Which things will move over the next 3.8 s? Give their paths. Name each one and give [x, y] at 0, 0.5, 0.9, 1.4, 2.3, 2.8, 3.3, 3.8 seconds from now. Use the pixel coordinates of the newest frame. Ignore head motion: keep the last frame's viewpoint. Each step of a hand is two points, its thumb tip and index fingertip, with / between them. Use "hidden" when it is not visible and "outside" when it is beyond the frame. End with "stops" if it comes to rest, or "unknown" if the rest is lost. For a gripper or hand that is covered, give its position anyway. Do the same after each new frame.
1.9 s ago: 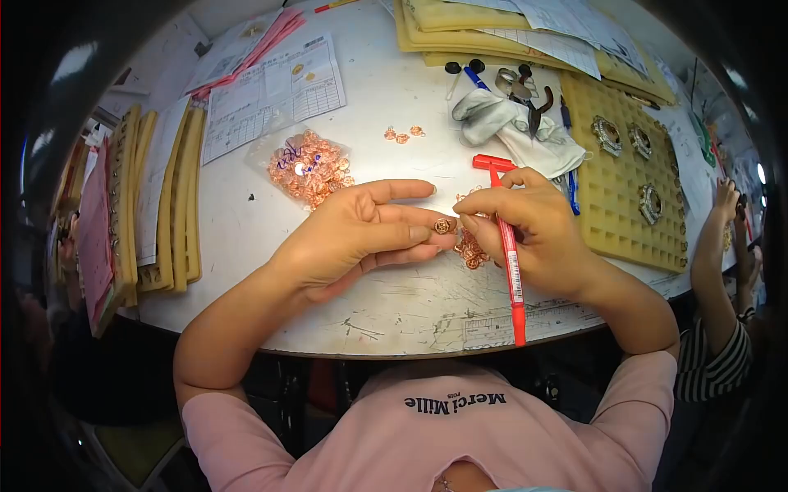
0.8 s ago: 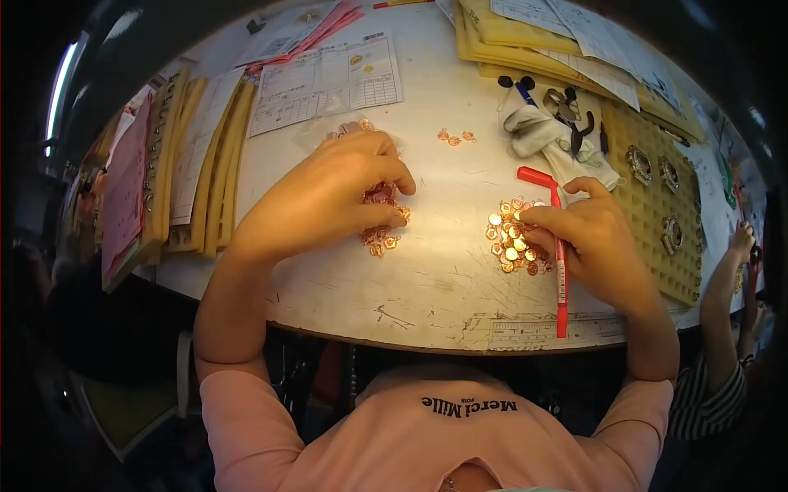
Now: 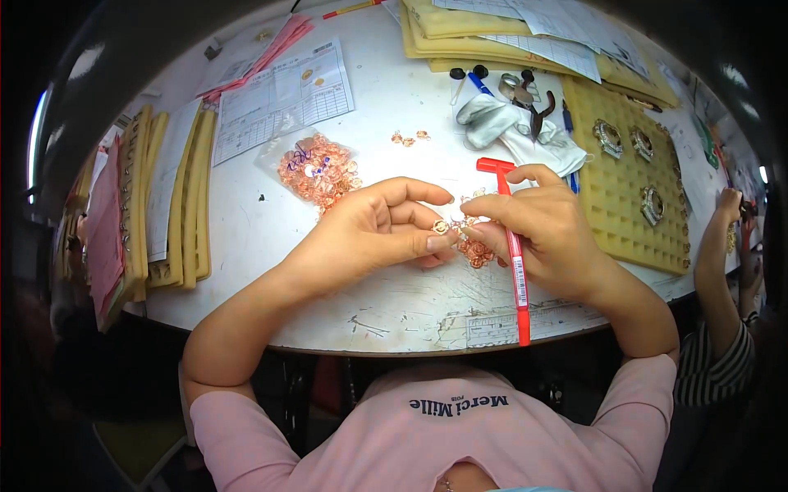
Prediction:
red marker pen: [516, 261] [502, 265] [503, 262] [506, 259] [515, 262] [501, 267] [533, 251] [524, 255]
small rose-gold metal piece: [441, 228] [446, 231] [450, 234] [452, 230] [453, 238] [456, 238] hidden hidden
left hand: [441, 236]/[449, 203] [439, 236]/[444, 199] [433, 235]/[437, 198] [425, 232]/[439, 201] [444, 236]/[450, 210] [441, 246]/[447, 206] [385, 234]/[382, 214] [389, 233]/[382, 215]
right hand: [471, 236]/[472, 214] [472, 251]/[457, 239] [461, 256]/[459, 223] [459, 249]/[461, 215] [464, 232]/[449, 212] [454, 254]/[451, 229] [499, 223]/[488, 204] [493, 224]/[483, 207]

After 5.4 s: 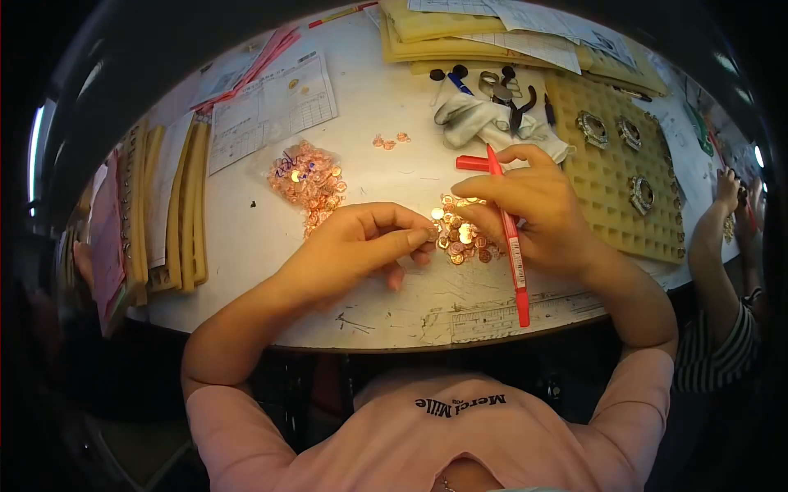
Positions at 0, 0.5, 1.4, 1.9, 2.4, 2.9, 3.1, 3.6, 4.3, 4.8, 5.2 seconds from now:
red marker pen: [512, 237] [490, 252] [489, 255] [497, 257] [499, 262] [526, 235] [544, 239] [540, 239] stops
left hand: [419, 235]/[428, 237] [422, 237]/[446, 230] [427, 233]/[447, 235] [425, 238]/[444, 225] [430, 234]/[446, 229] [426, 227]/[440, 237] stops
right hand: [465, 212]/[466, 188] [450, 243]/[443, 223] [449, 246]/[441, 224] [446, 244]/[450, 224] [449, 237]/[454, 229] [469, 209]/[463, 183] [469, 231]/[458, 210] [465, 238]/[459, 227] [465, 242]/[461, 229] [464, 237]/[460, 224] [461, 237]/[454, 224]

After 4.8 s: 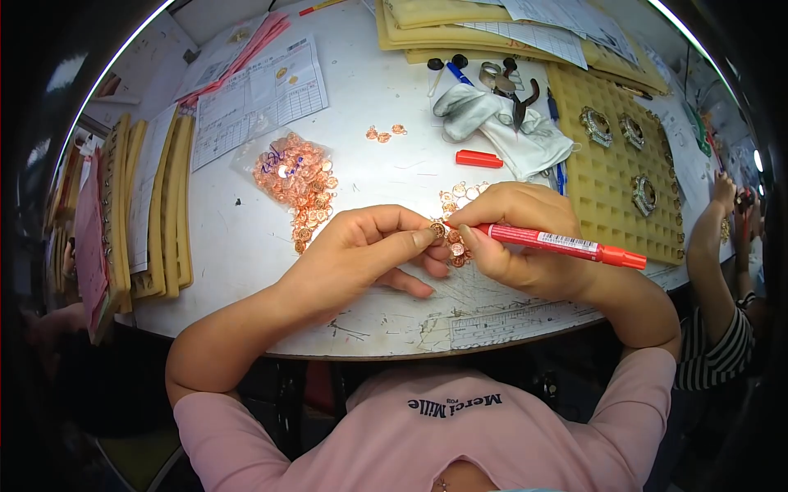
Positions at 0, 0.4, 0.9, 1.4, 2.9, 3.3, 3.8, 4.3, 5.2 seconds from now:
red marker pen: [547, 241] [542, 241] [546, 238] [552, 237] [556, 207] [554, 213] [518, 232] [497, 245] [513, 243]
small rose-gold metal piece: [437, 229] [438, 230] [438, 229] [438, 229] [354, 143] stops
small rose-gold metal piece: hidden hidden hidden hidden hidden hidden [421, 219] [431, 226] [437, 226]
left hand: [427, 232]/[441, 240] [429, 232]/[443, 240] [425, 231]/[443, 238] [425, 230]/[442, 237] [328, 185]/[324, 171] [336, 179]/[331, 172] [402, 216]/[422, 213] [413, 233]/[434, 226] [419, 228]/[438, 235]
right hand: [466, 238]/[462, 225] [462, 239]/[455, 225] [466, 235]/[461, 224] [469, 233]/[470, 226] [485, 197]/[481, 184] [480, 201]/[480, 189] [463, 208]/[448, 184] [445, 238]/[428, 210] [461, 218]/[451, 210]

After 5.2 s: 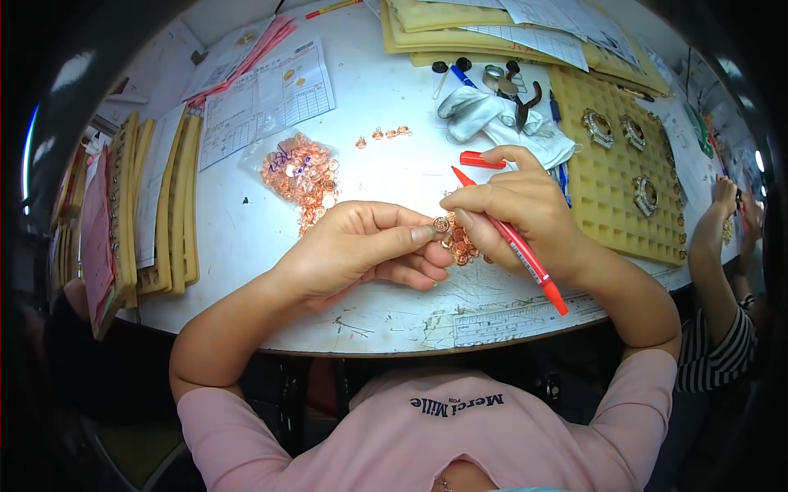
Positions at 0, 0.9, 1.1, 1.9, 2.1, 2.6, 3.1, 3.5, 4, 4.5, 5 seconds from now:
red marker pen: [515, 241] [511, 250] [532, 247] [517, 250] [516, 250] [512, 252] [503, 250] stops
small rose-gold metal piece: hidden hidden hidden [361, 227] [363, 227] [425, 226] [431, 228] [433, 231] [436, 235] [441, 226] [443, 227]
left hand: [423, 226]/[441, 234] [416, 222]/[426, 205] [344, 162]/[348, 152] [347, 195]/[333, 193] [356, 216]/[346, 207] [413, 221]/[412, 218] [422, 236]/[427, 204] [424, 240]/[448, 225] [416, 232]/[431, 233] [420, 235]/[441, 231] [423, 230]/[441, 234]
right hand: [464, 217]/[454, 208] [465, 238]/[461, 221] [499, 219]/[492, 208] [489, 226]/[477, 215] [487, 230]/[475, 215] [465, 240]/[460, 220] [446, 241]/[440, 206] [461, 245]/[435, 227] [459, 245]/[445, 222] [450, 246]/[445, 221] [447, 246]/[444, 220]

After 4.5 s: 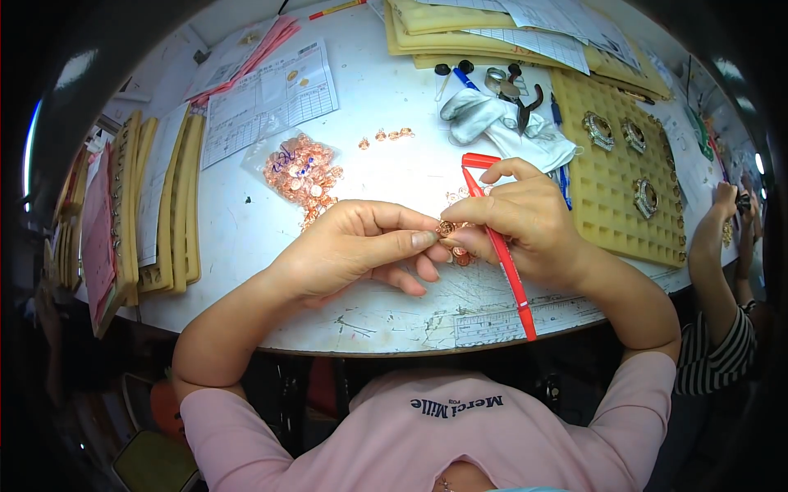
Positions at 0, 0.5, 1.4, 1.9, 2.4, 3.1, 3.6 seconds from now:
red marker pen: [504, 253] [504, 257] [503, 255] [508, 253] [529, 243] [516, 252] [519, 253]
left hand: [423, 237]/[444, 234] [427, 232]/[444, 236] [427, 233]/[442, 241] [436, 228]/[451, 235] [459, 247]/[470, 250] [431, 226]/[451, 240] [433, 232]/[452, 245]
right hand: [453, 248]/[448, 223] [450, 248]/[448, 223] [453, 247]/[442, 226] [459, 237]/[453, 222] [472, 218]/[470, 220] [456, 233]/[447, 219] [456, 233]/[449, 221]

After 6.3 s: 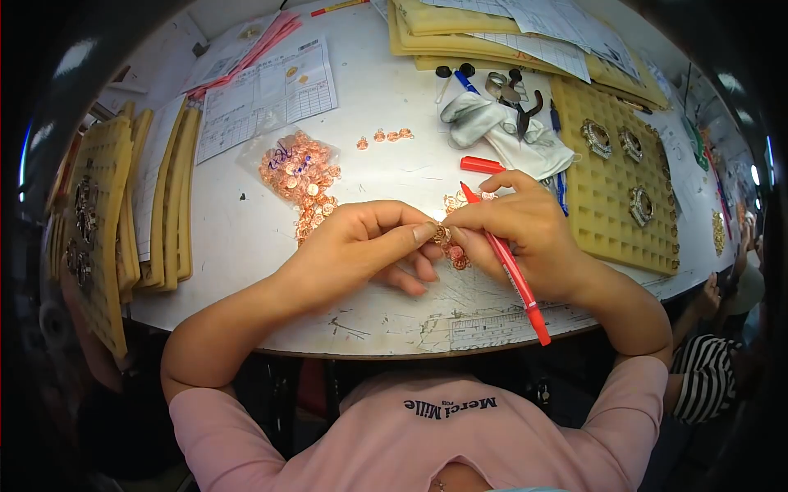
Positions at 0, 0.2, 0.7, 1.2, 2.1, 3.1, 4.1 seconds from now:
red marker pen: [508, 262] [512, 256] [511, 258] [539, 236] [544, 201] [529, 229] [587, 165]
red marker cap: [481, 166] [481, 166] [481, 166] [481, 166] [481, 166] [483, 164] [499, 161]
left hand: [424, 225]/[440, 239] [422, 223]/[436, 237] [437, 235]/[450, 230] [357, 164]/[345, 162] [374, 157]/[379, 147] [474, 216]/[474, 190] [462, 165]/[471, 153]
right hand: [459, 235]/[454, 226] [465, 230]/[458, 220] [460, 251]/[460, 234] [493, 225]/[491, 209] [503, 183]/[498, 170] [474, 207]/[479, 196] [579, 124]/[582, 119]

